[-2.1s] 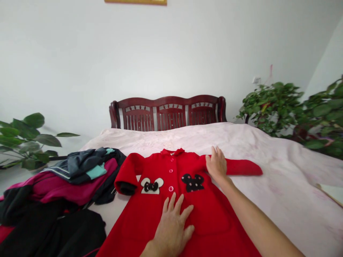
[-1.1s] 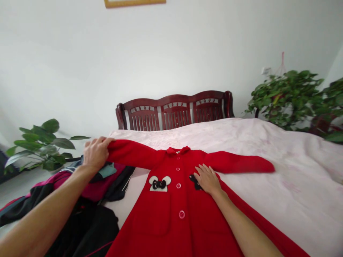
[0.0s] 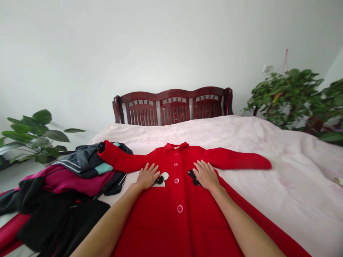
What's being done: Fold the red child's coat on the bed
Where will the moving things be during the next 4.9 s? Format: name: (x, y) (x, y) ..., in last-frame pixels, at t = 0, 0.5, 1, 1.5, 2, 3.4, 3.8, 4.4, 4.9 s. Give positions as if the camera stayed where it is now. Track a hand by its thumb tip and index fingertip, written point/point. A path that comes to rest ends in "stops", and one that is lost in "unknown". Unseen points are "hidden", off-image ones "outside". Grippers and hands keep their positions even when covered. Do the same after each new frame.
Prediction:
right hand: (194, 169)/(194, 163) (195, 167)/(193, 163) (159, 171)/(158, 172) (161, 168)/(159, 170) (154, 168)/(154, 170) (193, 164)/(192, 167) (196, 164)/(193, 159) (190, 199)/(186, 186) (190, 207)/(190, 214)

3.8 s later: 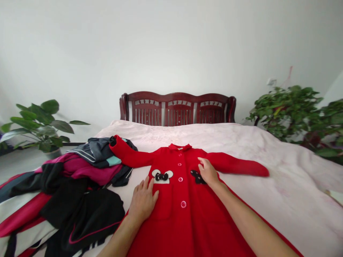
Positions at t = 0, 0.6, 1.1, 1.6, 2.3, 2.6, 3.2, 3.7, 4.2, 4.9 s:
red child's coat: (183, 189) (183, 189) (183, 189) (183, 189) (185, 199) (183, 200) (184, 199) stops
left hand: (155, 190)/(153, 179) (155, 190)/(153, 179) (154, 191)/(153, 180) (154, 190)/(153, 180) outside (136, 195)/(138, 203) (162, 230)/(166, 207) (189, 225)/(193, 202) (186, 221)/(193, 204) (183, 220)/(192, 203)
right hand: (199, 166)/(196, 161) (194, 196)/(189, 184) (193, 203)/(192, 210) (215, 196)/(211, 198) outside (243, 202)/(236, 205) (233, 203)/(236, 208) (236, 206)/(232, 197) (204, 186)/(201, 182) (206, 181)/(204, 184)

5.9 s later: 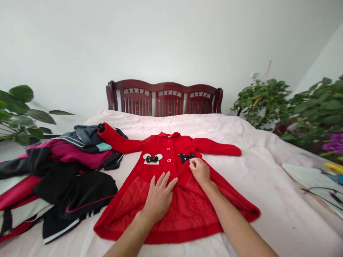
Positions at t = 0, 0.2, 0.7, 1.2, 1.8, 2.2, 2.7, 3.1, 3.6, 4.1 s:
right hand: (190, 162)/(188, 163) (185, 166)/(183, 167) (189, 164)/(187, 166) (187, 166)/(185, 169) (181, 170)/(181, 173) (186, 170)/(184, 173) (185, 170)/(184, 174) (182, 170)/(181, 173) (183, 171)/(182, 173) (180, 184)/(179, 187)

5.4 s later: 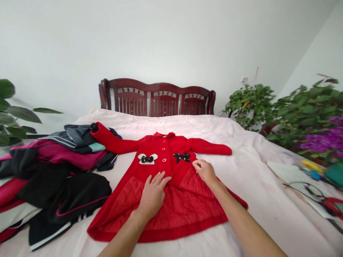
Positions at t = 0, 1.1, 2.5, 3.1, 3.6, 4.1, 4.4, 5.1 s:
right hand: (195, 163)/(193, 165) (190, 161)/(188, 162) (189, 166)/(188, 167) (209, 165)/(209, 172) (250, 178)/(252, 168) (212, 190)/(204, 180) (222, 220)/(199, 204) (194, 216)/(181, 208)

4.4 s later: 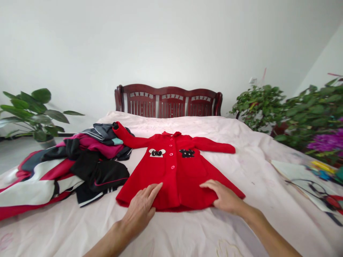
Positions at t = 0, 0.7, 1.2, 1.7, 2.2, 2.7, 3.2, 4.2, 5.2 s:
red child's coat: (174, 166) (174, 166) (174, 166) (174, 166) (174, 166) (173, 162) (174, 161) (176, 157) (174, 162)
left hand: (151, 205)/(164, 188) (164, 213)/(175, 207) (160, 187)/(163, 187) (152, 207)/(155, 186) (130, 166)/(132, 166) (124, 131)/(112, 128) unknown
right hand: (219, 201)/(201, 189) (195, 194)/(185, 189) (183, 199)/(174, 201) (175, 190)/(170, 193) (170, 183)/(173, 189) (171, 184)/(172, 189) (170, 188)/(170, 190) (184, 160)/(181, 159) (186, 139)/(183, 132)

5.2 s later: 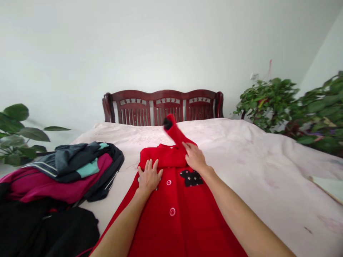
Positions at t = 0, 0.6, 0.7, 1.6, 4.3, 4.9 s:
red child's coat: (174, 194) (174, 196) (174, 196) (177, 215) (170, 165) (177, 191)
left hand: (161, 169)/(157, 160) (151, 172)/(145, 164) (145, 181)/(139, 172) outside/(99, 255) unknown
right hand: (189, 156)/(183, 146) (211, 184)/(208, 175) (229, 200)/(225, 187) outside/(255, 221) (207, 149)/(205, 144) (234, 197)/(223, 190)

